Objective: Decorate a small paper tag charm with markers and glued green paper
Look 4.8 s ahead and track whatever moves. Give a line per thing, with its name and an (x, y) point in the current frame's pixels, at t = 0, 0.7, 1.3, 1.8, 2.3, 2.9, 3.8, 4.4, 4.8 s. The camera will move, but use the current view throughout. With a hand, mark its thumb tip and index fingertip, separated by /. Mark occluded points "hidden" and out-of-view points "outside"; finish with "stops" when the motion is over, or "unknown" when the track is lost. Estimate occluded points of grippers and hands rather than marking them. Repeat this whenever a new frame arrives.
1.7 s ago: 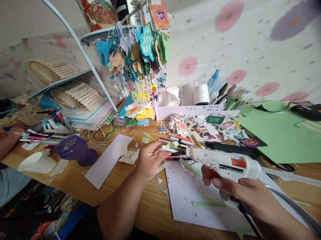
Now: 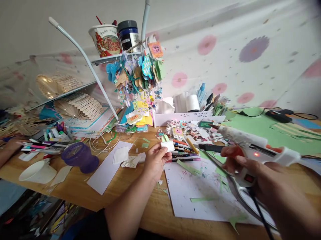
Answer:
white hot glue gun: (253, 148) outside outside stops
small white paper tag with green loop: (168, 145) (184, 156) (191, 167) (181, 180) (181, 180) (183, 184) (181, 187) (179, 184) (183, 185)
left hand: (170, 147)/(167, 147) (188, 161)/(181, 158) (191, 171)/(184, 170) (174, 179)/(173, 178) (180, 194)/(176, 176) (180, 196)/(178, 183) (184, 201)/(182, 204) (178, 196)/(183, 201) (173, 188)/(177, 188)
right hand: (236, 155)/(230, 157) (303, 193)/outside (303, 239)/(305, 238) (217, 214)/(206, 203) (226, 205)/(227, 206) (228, 204)/(229, 206) (222, 204)/(219, 202) (224, 200)/(222, 196) (229, 197)/(224, 192)

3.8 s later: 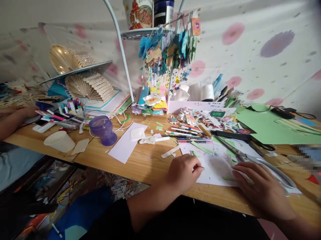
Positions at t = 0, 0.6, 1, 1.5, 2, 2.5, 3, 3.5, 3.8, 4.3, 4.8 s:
small white paper tag with green loop: (198, 159) (197, 156) (202, 156) (202, 155) (202, 155) (202, 155) (202, 155) (202, 155) (202, 155) (205, 158) (203, 156)
black dotted marker with red end: (195, 141) (195, 141) (195, 141) (195, 141) (196, 141) (204, 139) (245, 137) (231, 144) (260, 140) (246, 157) (241, 166)
pink marker cap: (209, 141) (209, 141) (209, 141) (209, 141) (215, 139) (224, 137) (211, 135) (199, 146) hidden hidden hidden
left hand: (203, 168)/(201, 170) (199, 163)/(203, 167) (194, 157)/(199, 157) (194, 144)/(194, 147) (184, 138)/(183, 140) (192, 138)/(192, 138) (203, 143)/(199, 133) (204, 144)/(204, 147) (191, 143)/(190, 147) (197, 161)/(199, 151) (202, 166)/(195, 154)
right hand: (235, 172)/(233, 170) (236, 168)/(235, 166) (241, 167)/(238, 163) (231, 155)/(224, 151) (210, 141)/(206, 141) (217, 136)/(218, 135) (220, 134)/(220, 135) (213, 138)/(209, 136) (237, 133)/(234, 136) (222, 147)/(228, 150) (213, 152)/(219, 158)

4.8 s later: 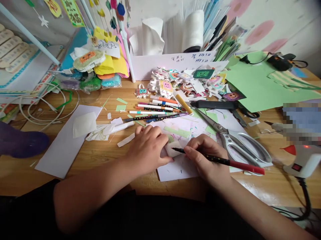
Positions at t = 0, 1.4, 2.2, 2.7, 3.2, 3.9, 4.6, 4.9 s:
black dotted marker with red end: (218, 160) (221, 158) (216, 158) (225, 155) (224, 153) (223, 159) (219, 161) (220, 160)
right hand: (185, 147)/(193, 154) (185, 144)/(192, 152) (186, 144)/(193, 152) (191, 141)/(198, 150) (191, 141)/(198, 150) (188, 147)/(197, 156) (184, 148)/(193, 157) (184, 148)/(193, 157)

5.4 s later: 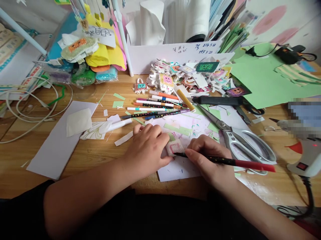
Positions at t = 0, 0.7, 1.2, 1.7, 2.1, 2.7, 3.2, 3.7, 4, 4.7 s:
black dotted marker with red end: (224, 161) (230, 160) (232, 161) (235, 159) (233, 158) (225, 161) (224, 159) (229, 157) (229, 155) (232, 156)
right hand: (185, 147)/(195, 157) (189, 148)/(199, 159) (193, 145)/(202, 156) (194, 143)/(203, 153) (194, 142)/(203, 153) (187, 145)/(194, 154) (188, 143)/(196, 152) (192, 140)/(200, 150) (192, 140)/(198, 149) (194, 142)/(202, 153)

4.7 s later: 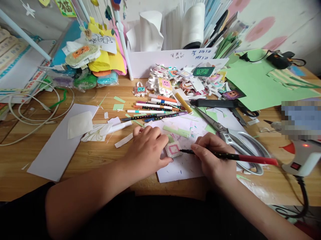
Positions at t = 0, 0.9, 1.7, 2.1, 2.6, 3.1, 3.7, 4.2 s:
black dotted marker with red end: (228, 156) (225, 157) (222, 158) (221, 158) (216, 158) (222, 159) (225, 159) (224, 157)
right hand: (192, 143)/(200, 154) (190, 144)/(199, 154) (187, 147)/(197, 156) (186, 146)/(194, 155) (184, 147)/(193, 156) (186, 148)/(196, 157) (189, 146)/(198, 156) (190, 144)/(199, 154)

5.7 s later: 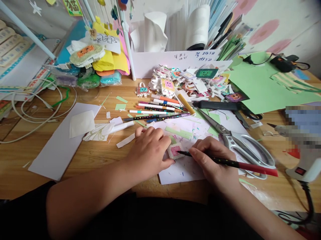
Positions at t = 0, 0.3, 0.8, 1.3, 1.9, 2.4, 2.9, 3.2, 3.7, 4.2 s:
black dotted marker with red end: (227, 163) (226, 161) (218, 162) (226, 160) (228, 157) (233, 158) (233, 159) (229, 164) (227, 168) (235, 163)
right hand: (191, 148)/(199, 158) (190, 147)/(199, 157) (184, 149)/(193, 157) (190, 145)/(198, 154) (193, 143)/(201, 153) (195, 145)/(205, 156) (195, 147)/(205, 158) (190, 150)/(201, 161) (190, 152)/(201, 163) (195, 147)/(205, 158)

